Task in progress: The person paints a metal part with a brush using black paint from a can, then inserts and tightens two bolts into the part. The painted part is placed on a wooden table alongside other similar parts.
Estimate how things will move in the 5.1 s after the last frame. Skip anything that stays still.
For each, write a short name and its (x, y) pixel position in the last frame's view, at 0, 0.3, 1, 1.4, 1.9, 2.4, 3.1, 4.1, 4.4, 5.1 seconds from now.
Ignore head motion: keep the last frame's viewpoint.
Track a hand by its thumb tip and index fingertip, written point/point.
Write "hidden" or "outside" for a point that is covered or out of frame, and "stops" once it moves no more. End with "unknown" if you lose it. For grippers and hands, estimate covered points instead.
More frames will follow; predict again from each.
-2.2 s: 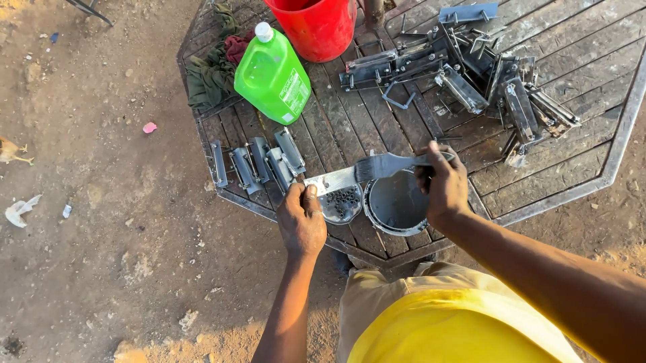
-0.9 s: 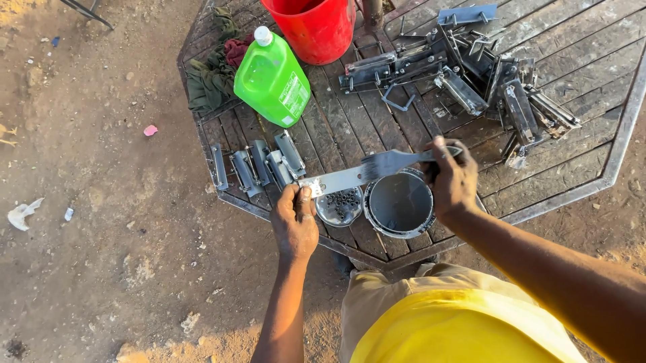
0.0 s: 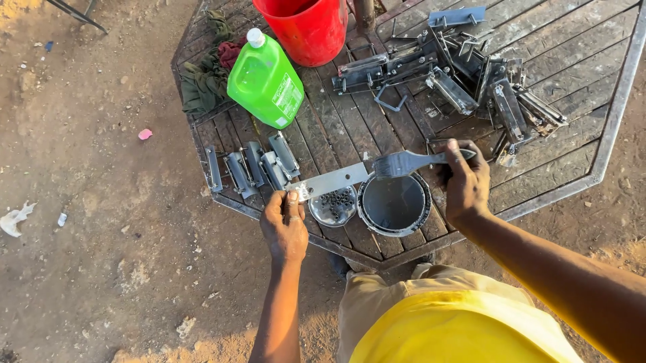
paint brush: (414, 161) (386, 162) (370, 170) (366, 165) (368, 164) (360, 157) (373, 151) (396, 168) (424, 156) (384, 179)
metal angle bracket with holes: (329, 182) (333, 183) (337, 180) (333, 179) (334, 180) (342, 178) (347, 172) (342, 182) (337, 178) (290, 205)
left hand: (287, 193)/(299, 209) (300, 190)/(306, 200) (304, 184)/(311, 197) (302, 182)/(309, 197) (303, 181)/(310, 195) (305, 180)/(314, 194) (308, 173)/(318, 187) (313, 187)/(314, 200) (297, 194)/(308, 210) (254, 222)/(262, 231)
right hand: (453, 142)/(441, 150) (427, 140)/(413, 149) (404, 146)/(394, 154) (400, 139)/(390, 150) (404, 129)/(393, 146) (394, 133)/(385, 147) (410, 131)/(399, 144) (437, 138)/(423, 151) (468, 133)/(454, 143) (434, 160)/(421, 170)

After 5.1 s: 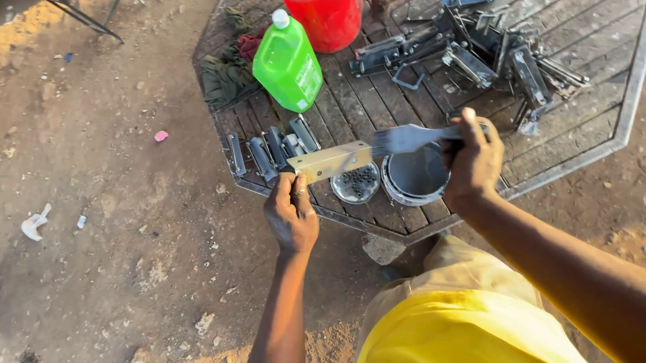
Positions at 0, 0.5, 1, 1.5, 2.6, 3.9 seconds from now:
paint brush: (418, 136) (384, 130) (388, 91) (432, 72) (448, 89) (394, 141)
metal angle bracket with holes: (330, 161) (334, 149) (368, 112) (354, 104) hidden (370, 179)
left hand: (296, 178)/(303, 188) (312, 172)/(314, 181) (344, 135)/(343, 141) (328, 129)/(329, 138) (374, 164)/(386, 153) (360, 194)/(359, 189)
right hand: (468, 112)/(454, 125) (426, 95)/(419, 112) (424, 42)/(415, 65) (483, 38)/(469, 57) (492, 62)/(482, 76) (417, 111)/(414, 121)

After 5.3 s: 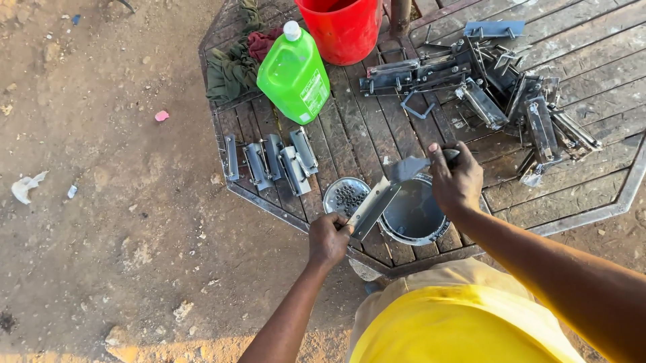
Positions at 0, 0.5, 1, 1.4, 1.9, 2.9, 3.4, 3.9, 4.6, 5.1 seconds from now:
paint brush: (416, 165) (405, 172) (370, 200) (377, 194) (388, 179) (444, 179) (426, 189) (432, 186) stops
metal angle bracket with holes: (371, 208) (365, 202) (361, 166) (366, 160) (368, 156) (348, 167) (363, 190) (390, 180) (399, 159) (371, 158)
square U-bolt: hidden hidden (472, 190) (472, 190) (472, 190) (472, 190) (472, 190) (465, 170) (455, 147) (464, 116)
left hand: (350, 227)/(349, 225) (343, 219)/(343, 221) (339, 196)/(339, 201) (336, 189)/(336, 195) (337, 183)/(339, 194) (334, 197)/(331, 200) (353, 222)/(352, 224) (379, 213)/(377, 217) (392, 193)/(385, 193) (382, 211)/(385, 200)
right hand: (436, 145)/(437, 153) (428, 155)/(429, 161) (380, 195)/(388, 199) (387, 188)/(396, 185) (401, 188)/(410, 187) (459, 182)/(461, 185) (435, 208)/(449, 210) (459, 181)/(459, 178) (466, 166)/(459, 164) (462, 132)/(463, 136)

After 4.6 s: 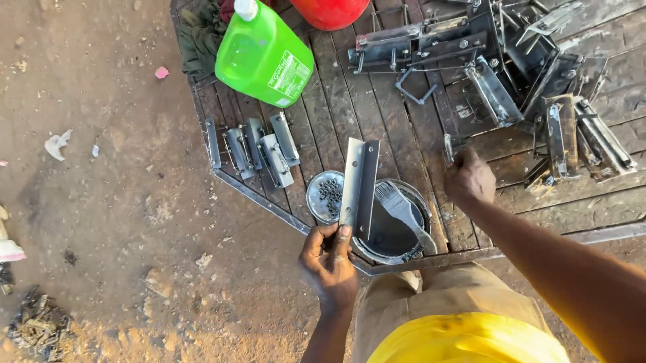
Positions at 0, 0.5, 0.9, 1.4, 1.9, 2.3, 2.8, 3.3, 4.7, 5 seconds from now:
metal angle bracket with holes: (358, 189) (322, 192) (239, 266) (225, 273) (210, 265) (214, 238) (198, 246) (248, 229) (292, 253) (295, 264)
square U-bolt: (448, 149) (426, 159) (322, 279) (286, 337) (265, 337) (246, 340) (226, 347) (227, 293) (276, 272) (272, 295)
left hand: (345, 230)/(339, 229) (331, 253)/(336, 239) (272, 326)/(289, 326) (255, 331)/(273, 328) (244, 321)/(264, 319) (248, 296)/(262, 288) (236, 300)/(252, 299) (255, 292)/(272, 268) (285, 284)/(287, 285) (266, 315)/(192, 327)
right hand: (461, 169)/(454, 165) (433, 164)/(433, 172) (351, 264)/(350, 266) (325, 308)/(326, 312) (309, 303)/(308, 309) (291, 309)/(292, 314) (277, 312)/(284, 315) (257, 274)/(268, 267) (264, 302)/(281, 269) (270, 314)/(292, 256)

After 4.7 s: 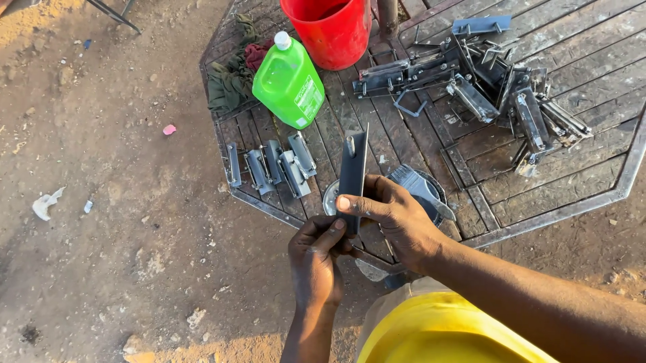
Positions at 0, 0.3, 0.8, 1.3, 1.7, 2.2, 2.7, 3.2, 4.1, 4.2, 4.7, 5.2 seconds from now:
metal angle bracket with holes: (352, 182) (361, 181) (357, 204) (365, 198) (386, 173) (385, 169) (361, 187) (342, 218) (333, 209) (333, 208) (338, 208) (348, 216)
square U-bolt: (352, 173) (356, 181) (345, 196) (355, 193) (379, 171) (382, 169) (353, 191) (323, 221) (316, 212) (316, 212) (317, 211) (328, 220)
square U-bolt: hidden hidden hidden (450, 162) (449, 166) (436, 130) (391, 173) (373, 192) (358, 185) (358, 185) (351, 191) (364, 207)
left hand: (341, 224)/(343, 224) (338, 228)/(294, 207) (349, 224)/(327, 164) (377, 214)/(341, 171) (400, 191)/(366, 148) (403, 191)/(370, 141) (379, 214)/(344, 161) (353, 243)/(315, 189) (346, 236)/(307, 182) (345, 234)/(307, 180) (348, 236)/(309, 180) (352, 250)/(320, 186)
right hand: (343, 201)/(345, 194) (349, 211)/(350, 190) (350, 225)/(351, 217) (449, 180)/(454, 183) (457, 174)/(461, 175) (447, 150)/(435, 144) (409, 191)/(395, 186) (392, 209)/(379, 210) (378, 201)/(365, 203) (379, 200)/(366, 202) (356, 213)/(358, 211) (358, 214)/(338, 208)

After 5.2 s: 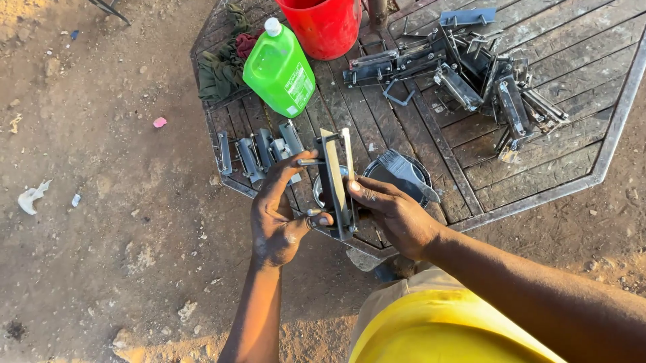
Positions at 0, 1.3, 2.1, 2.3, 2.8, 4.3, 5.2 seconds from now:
paint brush: (406, 171) (406, 171) (406, 171) (400, 168) (408, 178) (418, 164) (388, 180)
metal angle bracket with holes: (332, 185) (342, 198) (324, 172) (309, 171) (305, 170) (299, 203) (289, 188)
square U-bolt: (313, 188) (337, 201) (326, 170) (309, 171) (303, 169) (302, 203) (294, 190)
square U-bolt: (348, 177) (341, 185) (331, 158) (316, 159) (307, 160) (307, 191) (300, 178)
left hand: (336, 216)/(305, 155) (314, 215)/(322, 220) (303, 168)/(308, 152) (302, 181)/(297, 166) (299, 178)/(291, 169) (304, 216)/(276, 191) (301, 200)/(273, 170)
right hand: (342, 182)/(324, 180) (357, 187)/(341, 212) (364, 167)/(345, 216) (403, 164)/(423, 171) (418, 183)/(422, 176) (443, 150)/(441, 161) (417, 161)/(413, 163)

